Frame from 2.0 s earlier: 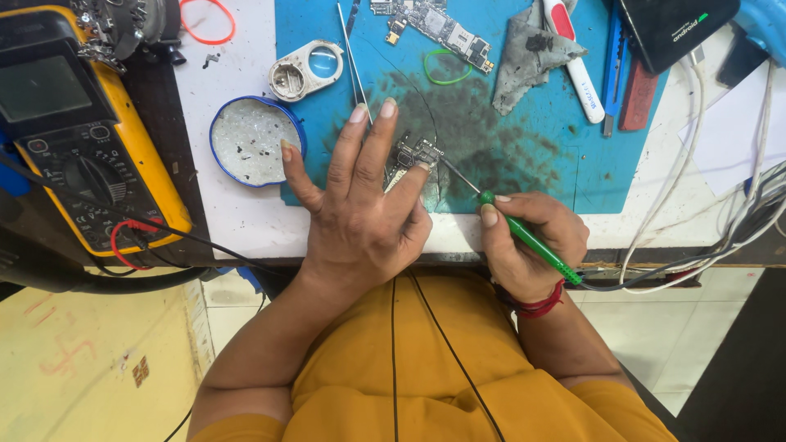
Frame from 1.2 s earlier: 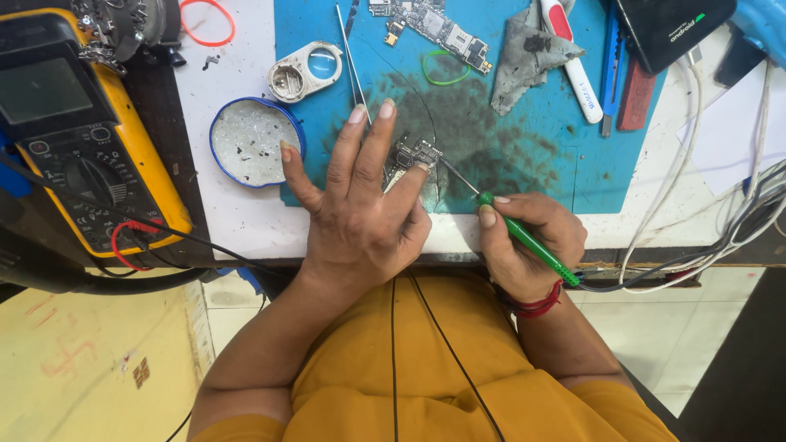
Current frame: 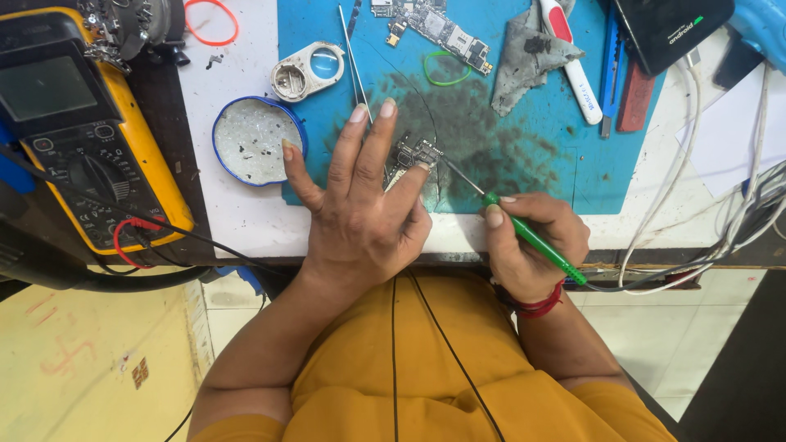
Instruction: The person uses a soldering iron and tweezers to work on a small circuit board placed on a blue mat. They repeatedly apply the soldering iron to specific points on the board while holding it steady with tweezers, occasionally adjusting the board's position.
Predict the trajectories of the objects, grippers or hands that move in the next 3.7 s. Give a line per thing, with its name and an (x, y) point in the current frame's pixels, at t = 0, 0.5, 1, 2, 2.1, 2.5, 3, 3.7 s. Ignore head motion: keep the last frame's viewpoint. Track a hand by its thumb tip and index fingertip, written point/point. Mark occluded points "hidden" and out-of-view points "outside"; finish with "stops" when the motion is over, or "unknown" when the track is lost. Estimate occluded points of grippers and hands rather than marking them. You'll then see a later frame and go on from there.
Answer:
green-handled soldering iron: (518, 225) (514, 223) (514, 223) hidden hidden hidden (647, 25) (604, 230)
small circuit board: (413, 160) (412, 159) (413, 158) (415, 164) (415, 166) (412, 166) (410, 178) (424, 164)
left hand: (414, 196)/(415, 179) (415, 196)/(414, 179) (414, 196)/(413, 179) (418, 204)/(412, 190) (417, 206)/(411, 192) (415, 206)/(408, 191) (397, 223)/(394, 211) (445, 204)/(411, 129)

